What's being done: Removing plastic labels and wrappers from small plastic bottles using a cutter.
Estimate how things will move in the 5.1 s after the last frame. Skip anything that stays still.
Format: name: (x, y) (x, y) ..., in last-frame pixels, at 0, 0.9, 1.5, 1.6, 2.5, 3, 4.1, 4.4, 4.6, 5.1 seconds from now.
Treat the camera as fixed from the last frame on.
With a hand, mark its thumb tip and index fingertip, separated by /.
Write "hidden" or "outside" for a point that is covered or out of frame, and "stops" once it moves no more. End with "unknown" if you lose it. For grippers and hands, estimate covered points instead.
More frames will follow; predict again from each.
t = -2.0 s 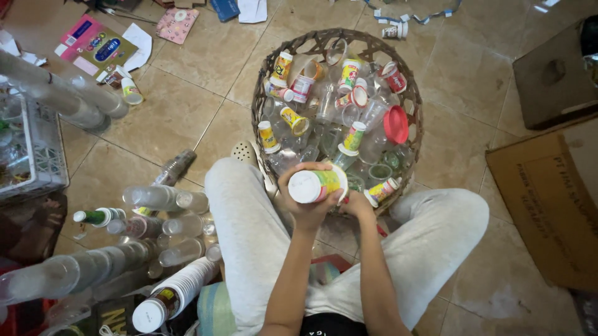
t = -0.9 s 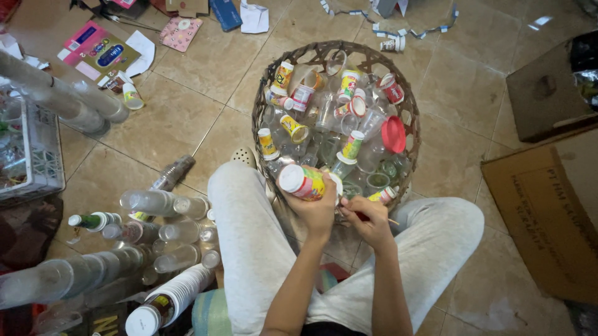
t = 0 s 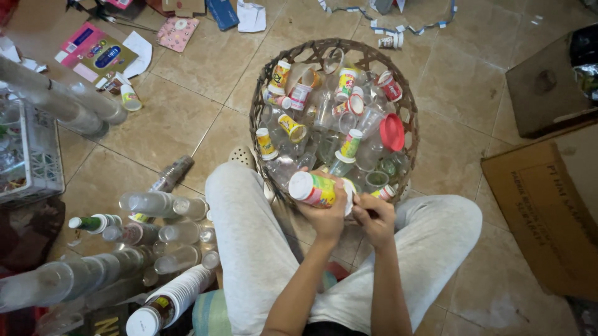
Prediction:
plastic cup with green and yellow label: (320, 190) (316, 190) (316, 194) (317, 194) (322, 197) (318, 194) (307, 189) (312, 192) (308, 190) (319, 194)
left hand: (341, 185)/(305, 172) (334, 181)/(297, 176) (339, 187)/(300, 175) (341, 187)/(302, 172) (347, 190)/(313, 174) (347, 188)/(309, 172) (326, 174)/(293, 168) (333, 179)/(302, 170) (327, 177)/(299, 167) (345, 186)/(319, 175)
right hand: (354, 208)/(355, 211) (351, 208)/(352, 208) (359, 210)/(360, 210) (359, 213)/(360, 213) (362, 211)/(361, 207) (355, 212)/(358, 208) (338, 208)/(346, 213) (347, 206)/(352, 214) (344, 215)/(351, 220) (354, 209)/(356, 215)

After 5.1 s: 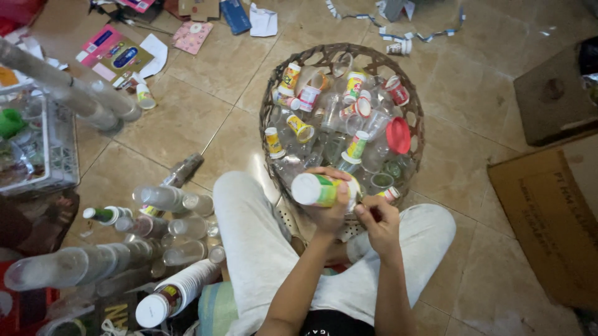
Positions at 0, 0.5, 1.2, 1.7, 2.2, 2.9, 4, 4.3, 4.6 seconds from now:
plastic cup with green and yellow label: (324, 190) (327, 191) (329, 190) (333, 188) (326, 178) (321, 184) (325, 193) (330, 194) (335, 199)
left hand: (350, 183)/(324, 172) (350, 184)/(326, 173) (361, 179)/(322, 158) (355, 192)/(330, 162) (345, 174)/(315, 158) (340, 174)/(304, 163) (345, 182)/(316, 173) (353, 190)/(322, 171) (360, 198)/(330, 175)
right hand: (358, 207)/(360, 213) (355, 205)/(358, 212) (363, 207)/(365, 216) (367, 210)/(370, 218) (349, 215)/(357, 222) (351, 211)/(357, 218) (357, 217)/(366, 224) (366, 215)/(373, 225) (371, 215)/(375, 224)

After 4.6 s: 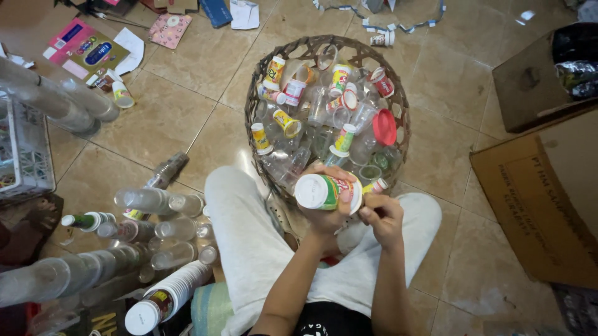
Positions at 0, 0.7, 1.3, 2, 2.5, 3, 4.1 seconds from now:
plastic cup with green and yellow label: (327, 193) (324, 193) (323, 177) (311, 185) (316, 189) (314, 187) (322, 188)
left hand: (352, 191)/(322, 169) (359, 194)/(330, 166) (348, 183)/(311, 156) (327, 185)/(299, 164) (331, 188)/(304, 165) (329, 189)/(305, 163) (342, 193)/(317, 164)
right hand: (364, 208)/(368, 216) (359, 208)/(363, 216) (354, 205)/(360, 213) (340, 204)/(345, 210) (349, 201)/(354, 209) (349, 210)/(356, 216) (356, 207)/(362, 214)

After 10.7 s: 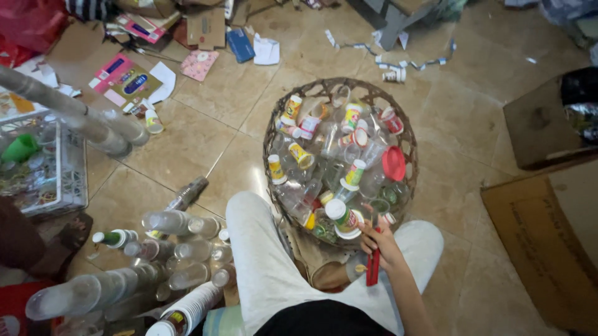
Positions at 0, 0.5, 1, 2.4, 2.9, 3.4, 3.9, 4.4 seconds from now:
plastic cup with green and yellow label: (344, 217) (343, 210) (346, 205) (328, 176) (304, 168) (321, 173) (325, 184) (326, 191)
red cutter: (374, 256) (372, 248) (374, 245) (379, 222) (373, 210) (367, 216) (371, 217) (372, 215)
right hand: (363, 222)/(367, 203) (361, 219)/(365, 200) (364, 216)/(370, 194) (360, 196)/(376, 175) (374, 193)/(373, 180) (346, 211)/(351, 206) (354, 210)/(356, 207) (354, 203)/(356, 206)

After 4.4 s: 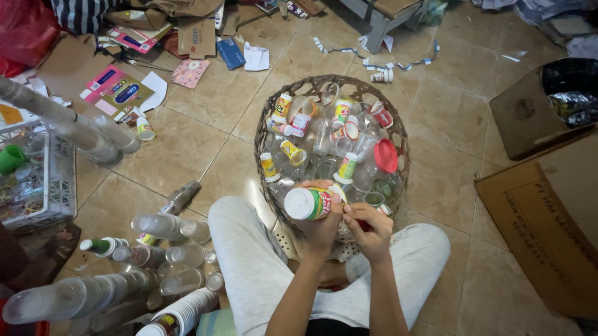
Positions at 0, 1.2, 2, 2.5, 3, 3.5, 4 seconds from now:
plastic cup with green and yellow label: (314, 203) (318, 199) (315, 185) (307, 198) (320, 206) (316, 206) (324, 195)
left hand: (341, 193)/(311, 183) (344, 205)/(321, 181) (331, 186)/(309, 164) (330, 199)/(292, 176) (343, 205)/(304, 185) (337, 208)/(305, 181) (341, 198)/(321, 176)
right hand: (343, 214)/(346, 216) (347, 215)/(356, 225) (344, 217)/(351, 223) (343, 222)/(349, 229) (351, 220)/(358, 229) (353, 222)/(362, 233) (355, 206)/(362, 217)

